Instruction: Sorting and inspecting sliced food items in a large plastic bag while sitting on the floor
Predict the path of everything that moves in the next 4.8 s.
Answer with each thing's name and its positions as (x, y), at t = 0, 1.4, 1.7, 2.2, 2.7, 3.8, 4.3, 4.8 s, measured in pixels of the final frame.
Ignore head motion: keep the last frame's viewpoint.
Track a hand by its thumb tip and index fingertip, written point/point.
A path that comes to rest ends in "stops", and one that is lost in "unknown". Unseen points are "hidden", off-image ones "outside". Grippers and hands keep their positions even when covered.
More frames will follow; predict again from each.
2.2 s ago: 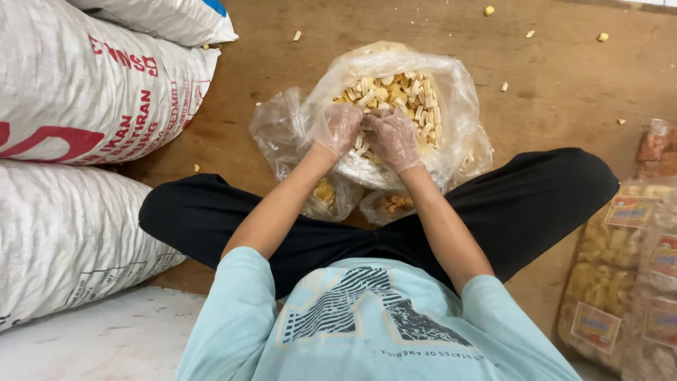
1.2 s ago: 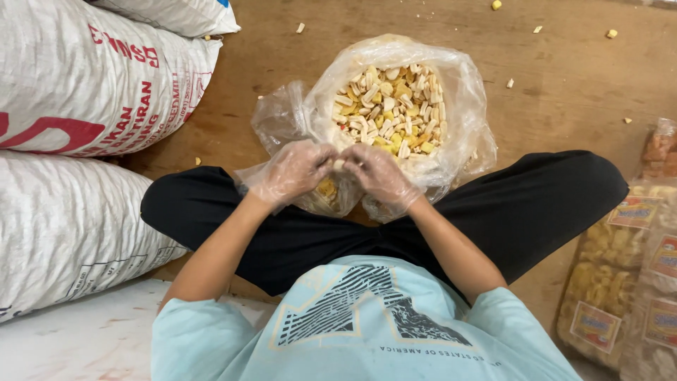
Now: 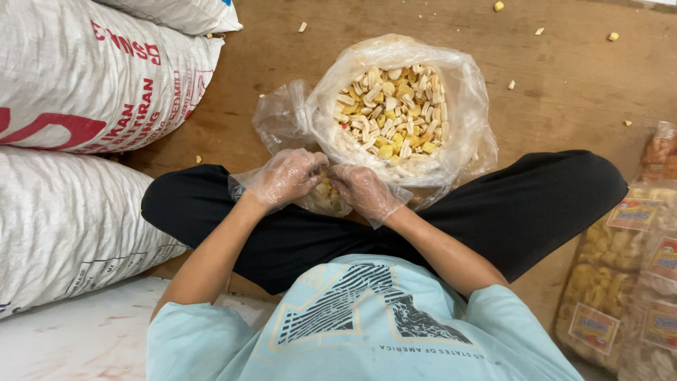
bunch of yellow food slices: hidden hidden hidden (393, 96) (395, 101) (426, 90) stops
left hand: (322, 180)/(320, 168) (388, 95)/(386, 92) (383, 107)/(380, 106) (383, 114)/(383, 113) (388, 111)/(388, 111) (378, 97)/(381, 91) (394, 110)/(398, 84) (391, 89)/(392, 80)
right hand: (330, 183)/(326, 175) (401, 109)/(399, 92) (394, 112)/(392, 112) (399, 119)/(384, 107) (393, 112)/(392, 105) (432, 91)/(436, 77) stops

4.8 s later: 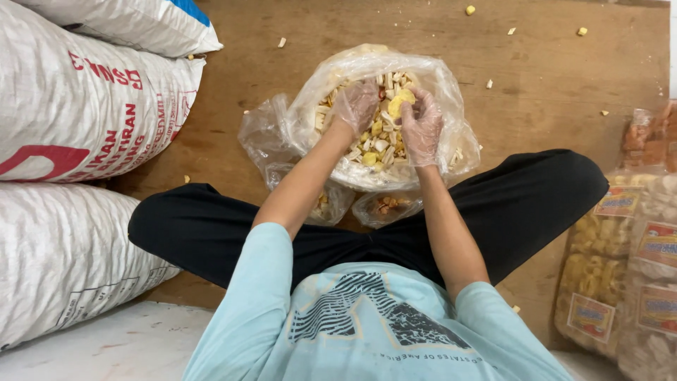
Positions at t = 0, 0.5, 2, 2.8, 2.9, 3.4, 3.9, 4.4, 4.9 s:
bunch of cream food slices: hidden hidden hidden hidden hidden hidden hidden (377, 122) (374, 106)
left hand: (367, 99)/(368, 91) (375, 103)/(382, 86) (297, 189)/(302, 174) (342, 143)/(341, 137) (349, 140)/(348, 134) (351, 129)/(350, 133) (363, 112)/(364, 118) (375, 132)/(375, 131) (373, 106)/(374, 110)
right hand: (405, 102)/(408, 87) (394, 104)/(396, 87) (303, 183)/(306, 181) (379, 119)/(378, 113) (396, 117)/(392, 106) (391, 117)/(383, 108) (382, 114)/(382, 107) (386, 114)/(384, 109) (378, 115)/(379, 109)

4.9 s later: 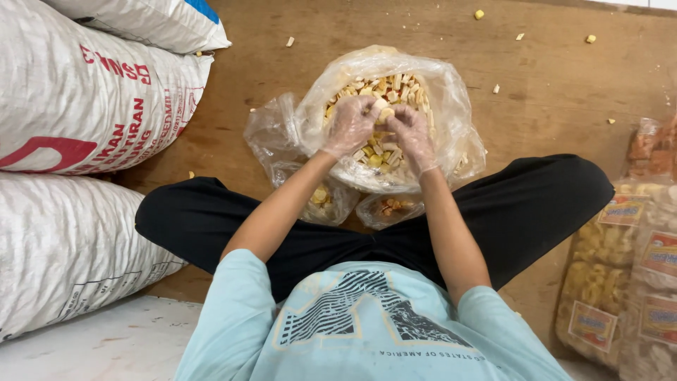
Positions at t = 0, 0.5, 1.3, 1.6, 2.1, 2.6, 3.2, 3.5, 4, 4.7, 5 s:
bunch of cream food slices: (382, 110) (333, 161) (312, 189) (307, 188) hidden hidden hidden hidden hidden hidden hidden
bunch of white food slices: hidden hidden hidden hidden hidden hidden hidden hidden (354, 121) (313, 181) (309, 192)
left hand: (382, 109)/(382, 113) (337, 166)/(335, 160) (314, 194)/(316, 190) (309, 194)/(308, 190) (315, 171)/(320, 165) (354, 124)/(342, 95) (361, 109)/(360, 103) (367, 117)/(368, 112) (344, 126)/(347, 123) (313, 183)/(314, 180) (307, 199)/(311, 187)
right hand: (387, 119)/(387, 113) (331, 168)/(328, 146) (319, 190)/(309, 177) (318, 187)/(310, 177) (342, 154)/(343, 145) (351, 141)/(357, 141) (350, 144)/(361, 138) (350, 136)/(356, 134) (367, 128)/(367, 111) (321, 185)/(316, 175) (316, 195)/(318, 189)

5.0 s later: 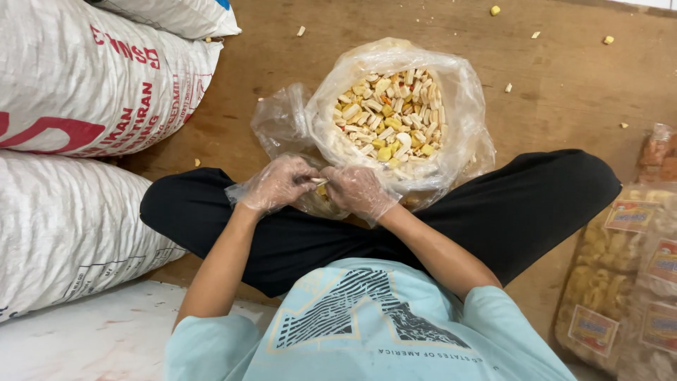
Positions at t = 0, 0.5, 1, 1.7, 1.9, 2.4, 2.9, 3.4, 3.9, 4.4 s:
bunch of white food slices: hidden hidden hidden hidden hidden hidden (398, 109) (383, 122) (328, 172) (320, 176)
left hand: (317, 188)/(321, 177) (316, 186)/(317, 177) (318, 173)/(321, 159) (366, 118)/(366, 109) (367, 109)/(366, 103) (369, 94)/(370, 101) (390, 105)/(390, 107) (387, 127)/(384, 123) (333, 176)/(333, 167) (326, 184)/(326, 174)
right hand: (326, 185)/(328, 179) (327, 186)/(330, 184) (337, 170)/(339, 166) (397, 139)/(398, 138) (397, 138)/(400, 139) (394, 135)/(394, 128) (404, 113)/(410, 103) (388, 126)/(395, 119) (333, 183)/(339, 177) (329, 188)/(334, 180)

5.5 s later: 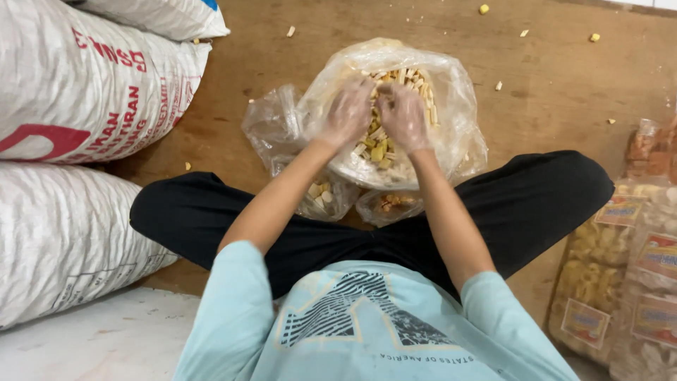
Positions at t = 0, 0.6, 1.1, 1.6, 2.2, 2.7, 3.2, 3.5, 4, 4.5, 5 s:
bunch of white food slices: hidden hidden hidden (373, 110) (317, 171) (315, 178) (309, 165) (340, 127) hidden hidden hidden
left hand: (368, 101)/(375, 88) (377, 75)/(379, 77) (368, 94)/(373, 89) (375, 113)/(374, 104) (316, 182)/(322, 177) (313, 187)/(313, 185) (310, 174)/(307, 181) (342, 138)/(337, 153) (372, 102)/(370, 105) (362, 108)/(360, 107) (361, 110)/(360, 114)
right hand: (376, 101)/(374, 94) (382, 81)/(382, 75) (392, 87)/(390, 86) (370, 117)/(371, 107) (329, 174)/(329, 166) (323, 184)/(323, 174) (331, 173)/(331, 166) (354, 152)/(357, 140) (399, 130)/(401, 116) (388, 124)/(383, 110) (378, 122)/(375, 104)

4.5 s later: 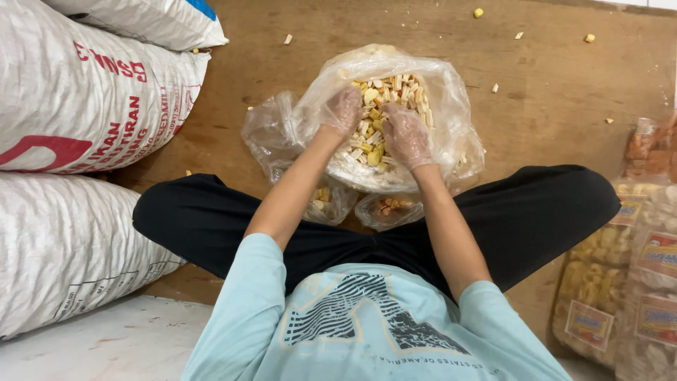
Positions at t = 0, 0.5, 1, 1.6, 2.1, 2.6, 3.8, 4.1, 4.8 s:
bunch of pale yellow food slices: hidden hidden hidden (383, 92) (380, 96) (338, 147) hidden hidden hidden
left hand: (359, 110)/(357, 109) (357, 112)/(357, 116) (366, 108)/(364, 112) (376, 92)/(385, 92) (379, 105)/(385, 79) (335, 157)/(337, 141) (315, 184)/(317, 172) (352, 148)/(352, 142) (377, 106)/(380, 104)
right hand: (385, 125)/(380, 111) (375, 124)/(371, 106) (374, 122)/(376, 92) (379, 118)/(389, 86) (377, 110)/(386, 99) (334, 164)/(342, 149) (319, 187)/(320, 176) (367, 150)/(365, 142) (385, 125)/(384, 113)

